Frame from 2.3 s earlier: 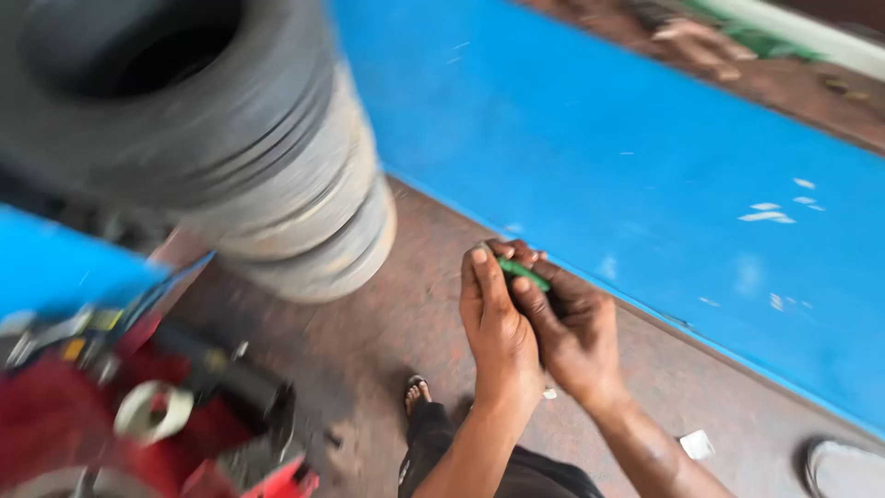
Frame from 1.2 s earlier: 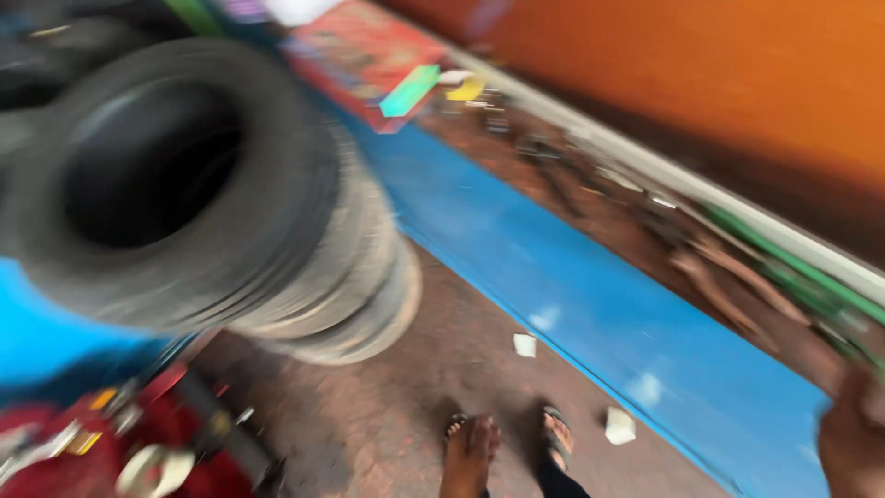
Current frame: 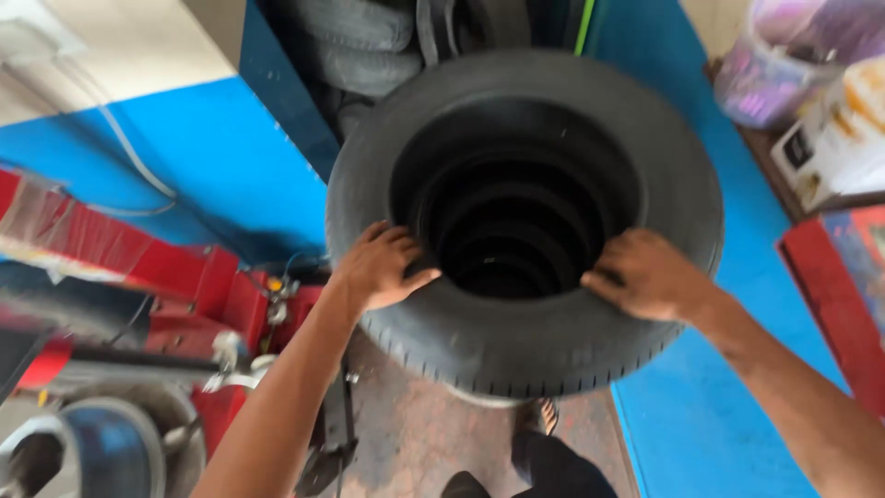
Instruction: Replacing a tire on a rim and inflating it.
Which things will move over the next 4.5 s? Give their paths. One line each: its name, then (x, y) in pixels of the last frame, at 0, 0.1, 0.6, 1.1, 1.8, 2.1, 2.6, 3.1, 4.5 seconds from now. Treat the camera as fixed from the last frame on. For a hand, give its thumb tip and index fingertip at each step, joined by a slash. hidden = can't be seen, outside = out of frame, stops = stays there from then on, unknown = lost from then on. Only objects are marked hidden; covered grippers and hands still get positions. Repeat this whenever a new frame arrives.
black Michelin tire: (523, 214) (533, 215) (539, 221) (505, 293) (507, 407) outside outside outside outside
left hand: (431, 269)/(418, 243) (442, 272)/(429, 256) (448, 280)/(417, 278) (421, 377)/(392, 340) outside/(377, 441) outside outside outside outside
right hand: (585, 269)/(592, 262) (585, 289)/(613, 290) (596, 300)/(625, 315) (555, 444)/(603, 418) outside outside outside outside/(295, 472) (227, 142)/(278, 91)

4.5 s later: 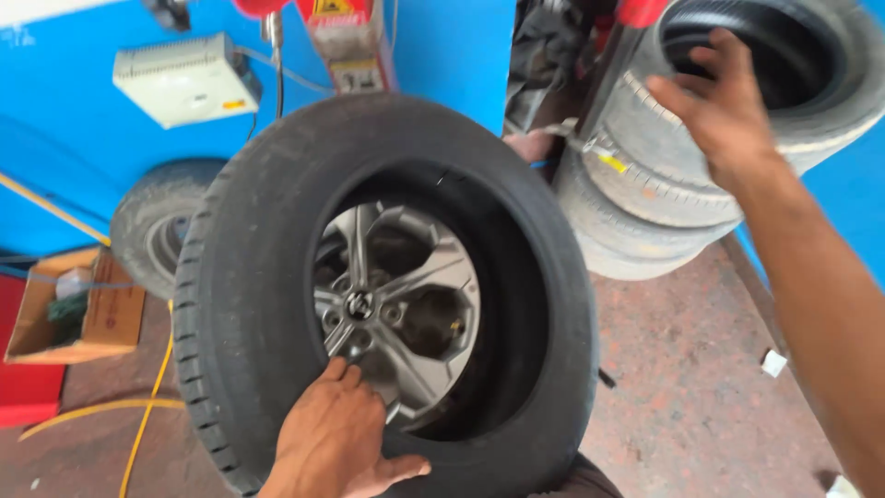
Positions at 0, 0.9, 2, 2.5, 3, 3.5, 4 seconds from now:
black Michelin tire: (390, 297) (385, 316) (366, 352) (390, 352) (401, 341) (406, 330) (424, 319)
red tire changer swing arm with mounting head: (636, 14) (632, 75) (562, 138) (462, 214) (467, 215) (491, 249) (491, 249)
left hand: (422, 478)/(354, 435) (445, 483)/(367, 457) (464, 496)/(391, 470) (470, 495)/(402, 453) (467, 493)/(400, 451) (461, 481)/(396, 440) (412, 465)/(367, 426)
right hand: (649, 88)/(698, 37) (630, 76)/(626, 64) (536, 152)/(535, 150) (432, 245)/(441, 233) (442, 279)/(445, 232) (512, 321)/(502, 267) (559, 266)/(571, 259)

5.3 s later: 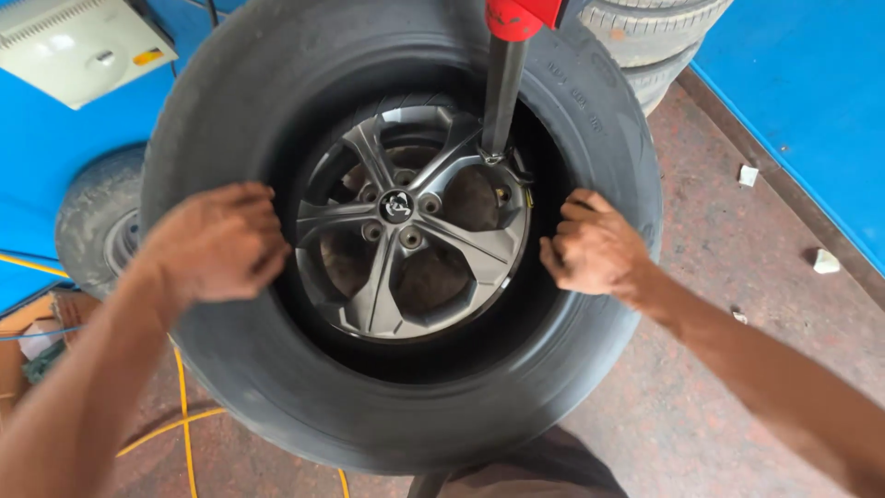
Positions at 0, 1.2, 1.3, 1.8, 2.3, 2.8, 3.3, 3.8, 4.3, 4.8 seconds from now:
black Michelin tire: (401, 228) (391, 213) (389, 216) (390, 200) (379, 178) (374, 173) (367, 166) (365, 167) (346, 155) (366, 155)
silver alloy wheel rim: (401, 214) (401, 214) (401, 214) (401, 214) (401, 214) (401, 214) (394, 196) (388, 198) (373, 192) (386, 187)
left hand: (281, 254)/(267, 245) (313, 84)/(313, 18) (338, 77)/(339, 12) (353, 67)/(373, 16) (354, 52)/(372, 2) (392, 74)/(414, 7) (404, 75)/(429, 8) (427, 85)/(464, 27) (425, 78)/(464, 14) (385, 57)/outside
right hand: (542, 246)/(574, 257) (528, 187)/(594, 116) (527, 186)/(589, 114) (542, 188)/(591, 129) (550, 202)/(571, 160) (549, 201)/(569, 158) (534, 223)/(561, 186) (521, 184)/(557, 143) (489, 197)/(538, 164) (526, 171)/(553, 126)

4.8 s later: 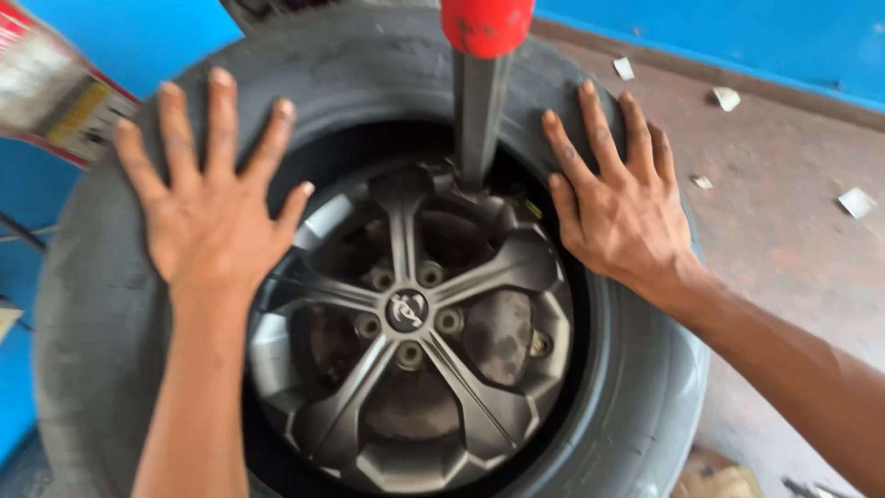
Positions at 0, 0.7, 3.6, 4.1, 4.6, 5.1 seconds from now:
black Michelin tire: (376, 304) (392, 319) (411, 374) (412, 274) (319, 205) (324, 344)
silver alloy wheel rim: (407, 314) (415, 332) (361, 350) stops
left hand: (313, 182)/(290, 94) (376, 180)/(381, 94) unknown
right hand: (562, 187)/(556, 121) (595, 272)/(614, 206) (548, 190)/(535, 144) (544, 147)/(532, 159) (433, 174)/(423, 166) (387, 164)/(384, 163)

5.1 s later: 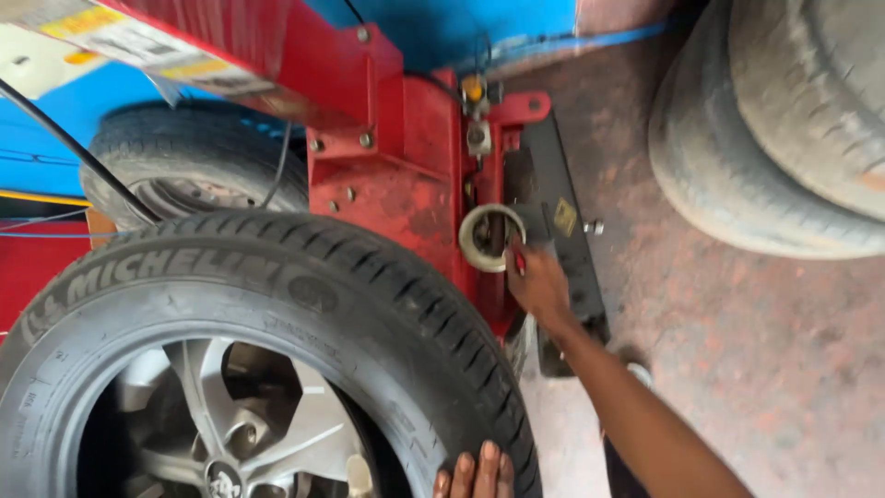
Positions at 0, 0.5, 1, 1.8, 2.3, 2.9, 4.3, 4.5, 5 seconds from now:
black Michelin tire: (249, 408) (235, 439) (348, 411) (372, 489) (370, 478) (350, 469) outside outside (325, 480)
red-handled paint brush: (514, 255) (594, 318) outside outside outside outside outside outside outside
left hand: (507, 466)/(501, 461) outside/(479, 435) outside outside outside outside outside outside outside
right hand: (509, 254)/(514, 241) (660, 350)/(630, 332) outside outside outside outside outside outside outside

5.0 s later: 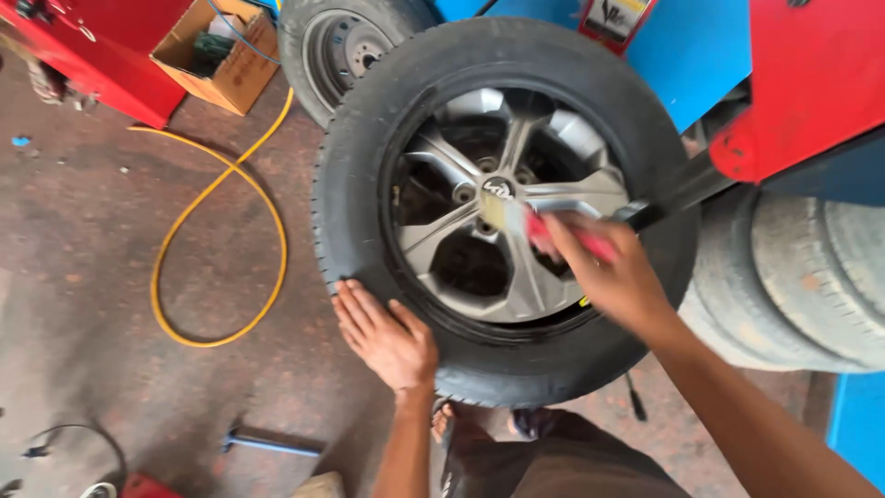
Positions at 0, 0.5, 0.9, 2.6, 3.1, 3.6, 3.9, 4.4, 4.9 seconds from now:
black Michelin tire: (505, 210) (519, 203) (516, 197) (570, 150) (570, 150) (540, 174) (521, 190) (541, 170) (541, 160)
red-handled paint brush: (532, 225) (525, 70) (402, 176) (632, 192) (667, 240) (749, 373) (618, 174) (577, 61) (569, 62)
right hand: (552, 228)/(539, 231) (533, 73)/(521, 79) (437, 154)/(421, 166) (624, 200)/(623, 201) (681, 263)/(668, 258) (771, 418)/(760, 399) (625, 228)/(617, 202) (596, 87)/(586, 74) (583, 68)/(563, 64)

